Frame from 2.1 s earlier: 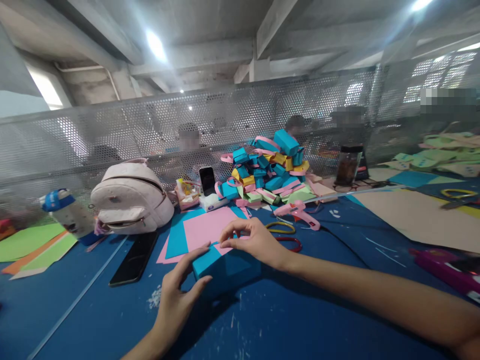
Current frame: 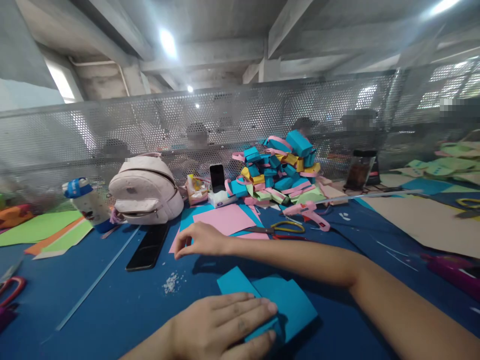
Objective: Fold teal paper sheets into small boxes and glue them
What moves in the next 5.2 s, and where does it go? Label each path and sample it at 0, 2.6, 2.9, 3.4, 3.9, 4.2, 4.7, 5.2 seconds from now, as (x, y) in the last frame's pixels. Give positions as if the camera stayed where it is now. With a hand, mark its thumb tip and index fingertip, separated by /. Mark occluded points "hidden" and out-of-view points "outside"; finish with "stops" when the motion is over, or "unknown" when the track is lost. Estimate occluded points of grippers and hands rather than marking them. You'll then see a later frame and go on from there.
teal paper box: (270, 303) (252, 257) (252, 257) (245, 239) (247, 239) (249, 239) (245, 239) (239, 233)
left hand: (255, 353)/(284, 346) (227, 284)/(218, 232) (237, 293)/(227, 226) (243, 260)/(219, 218) (242, 259)/(236, 232) (242, 261)/(240, 238) (240, 257)/(235, 236) (233, 249)/(220, 227)
right hand: (174, 259)/(178, 256) (261, 226)/(256, 227) (273, 282)/(268, 297) (248, 263)/(251, 269) (246, 258)/(239, 263) (249, 251)/(240, 255) (247, 259)/(243, 257) (252, 241)/(246, 245)

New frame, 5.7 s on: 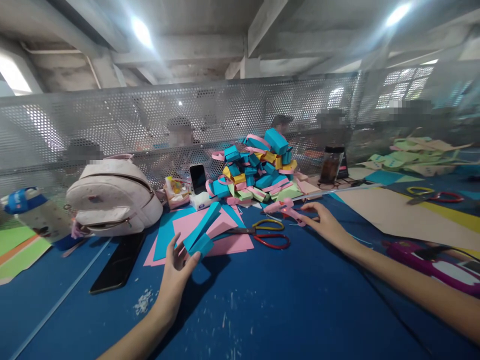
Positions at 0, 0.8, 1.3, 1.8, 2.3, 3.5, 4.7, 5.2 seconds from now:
pink hot glue gun: (286, 209) (258, 227) (234, 240) (230, 241) (231, 241) (241, 240) (252, 234) (253, 233)
left hand: (195, 247)/(180, 233) (199, 254)/(178, 233) (202, 260)/(180, 234) (204, 262)/(183, 235) (204, 264)/(184, 235) (203, 265)/(185, 236) stops
right hand: (296, 214)/(299, 211) (256, 238)/(259, 246) (234, 252)/(236, 260) (232, 253)/(240, 262) (232, 253)/(243, 262) (242, 252)/(258, 263) (254, 243)/(269, 252) (254, 242)/(267, 250)

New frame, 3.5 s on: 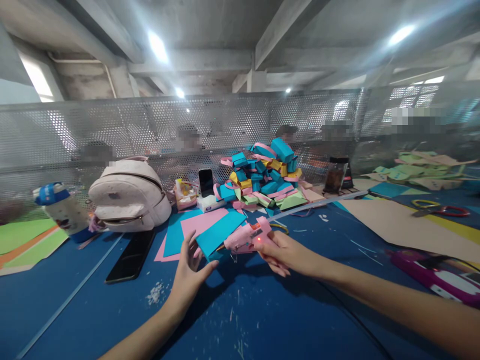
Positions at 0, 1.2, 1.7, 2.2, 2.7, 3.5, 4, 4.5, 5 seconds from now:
teal paper box: (217, 235) (218, 235) (217, 234) (216, 233) (216, 231) (215, 232) (217, 233) (224, 240) (223, 247)
pink hot glue gun: (251, 234) (261, 230) (261, 230) (263, 222) (278, 203) (283, 211) stops
left hand: (215, 257)/(197, 231) (214, 256)/(196, 231) (212, 255)/(196, 231) (211, 252)/(194, 232) (210, 251)/(195, 230) (210, 249)/(195, 231) (214, 250)/(200, 232) (216, 253)/(208, 233) (214, 251)/(208, 232)
right hand: (252, 245)/(266, 256) (263, 237)/(276, 248) (263, 237)/(274, 246) (261, 225)/(264, 242) (275, 206)/(282, 214) (286, 220)/(296, 223) (240, 262)/(228, 232) (244, 245)/(235, 240) (242, 243)/(236, 246)

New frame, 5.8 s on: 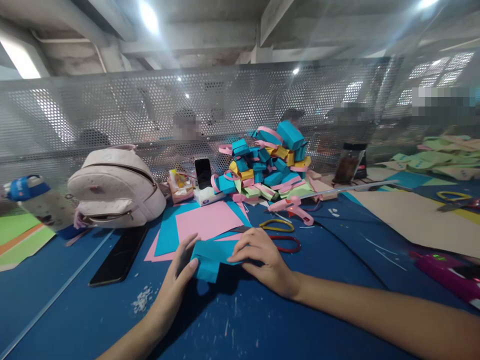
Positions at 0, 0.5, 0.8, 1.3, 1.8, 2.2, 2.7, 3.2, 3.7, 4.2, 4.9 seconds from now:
teal paper box: (214, 255) (213, 257) (212, 259) (211, 260) (216, 267) (216, 266) (217, 267) (218, 267) (218, 268) (218, 264) (217, 252)
left hand: (196, 254)/(197, 235) (195, 253)/(197, 234) (194, 254)/(196, 235) (194, 254)/(195, 236) (205, 267)/(201, 239) (206, 268)/(202, 239) (206, 268)/(203, 239) (209, 270)/(206, 242) (210, 269)/(206, 242) (209, 269)/(204, 242) (211, 272)/(194, 235)
right hand: (237, 257)/(229, 262) (236, 262)/(228, 267) (236, 266)/(228, 271) (241, 280)/(224, 269) (244, 298)/(214, 269) (244, 297)/(214, 271) (244, 295)/(214, 270) (244, 296)/(214, 273) (241, 291)/(214, 272) (227, 297)/(218, 262) (231, 275)/(222, 261)

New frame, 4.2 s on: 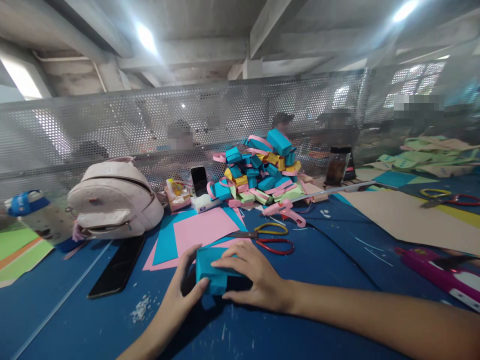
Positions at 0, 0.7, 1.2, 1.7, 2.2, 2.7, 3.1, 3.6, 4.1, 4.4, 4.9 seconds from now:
teal paper box: (214, 268) (212, 257) (211, 257) (212, 260) (213, 259) (213, 260) (213, 260) (212, 260) (208, 257) (205, 250) (205, 249)
left hand: (205, 273)/(200, 248) (207, 276)/(190, 242) (208, 278)/(193, 242) (209, 277)/(196, 244) (208, 274)/(196, 245) (210, 281)/(196, 245) (210, 280)/(196, 245) (207, 274)/(194, 244) (202, 268)/(188, 243) (193, 258)/(180, 242) (192, 258)/(181, 241)
right hand: (222, 299)/(213, 266) (225, 277)/(216, 264) (225, 281)/(213, 270) (223, 286)/(211, 273) (223, 282)/(217, 266) (224, 277)/(223, 272) (224, 273)/(226, 271) (225, 266)/(227, 266) (226, 258)/(229, 260) (227, 253)/(228, 258) (228, 248)/(229, 254)

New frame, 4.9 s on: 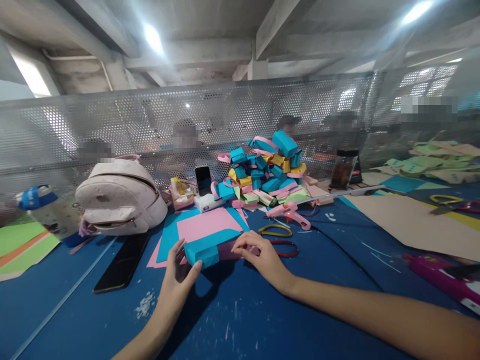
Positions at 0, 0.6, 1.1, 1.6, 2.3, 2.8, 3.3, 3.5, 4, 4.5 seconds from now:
teal paper box: (210, 248) (213, 253) (216, 255) (216, 255) (216, 256) (216, 257) (218, 258) (219, 258) (216, 254) (215, 253)
left hand: (197, 256)/(185, 239) (207, 265)/(193, 241) (209, 267)/(196, 242) (210, 268)/(195, 241) (209, 269)/(195, 242) (210, 270)/(196, 242) (213, 272)/(198, 242) (214, 273)/(199, 242) (208, 265)/(194, 240) (207, 266)/(193, 240)
right hand: (234, 247)/(234, 254) (235, 257)/(229, 255) (238, 252)/(244, 261) (235, 258)/(243, 260) (238, 247)/(249, 259) (232, 262)/(229, 262) (231, 262)/(233, 264) (231, 259)/(236, 265) (242, 245)/(244, 259) (242, 244)/(251, 264)

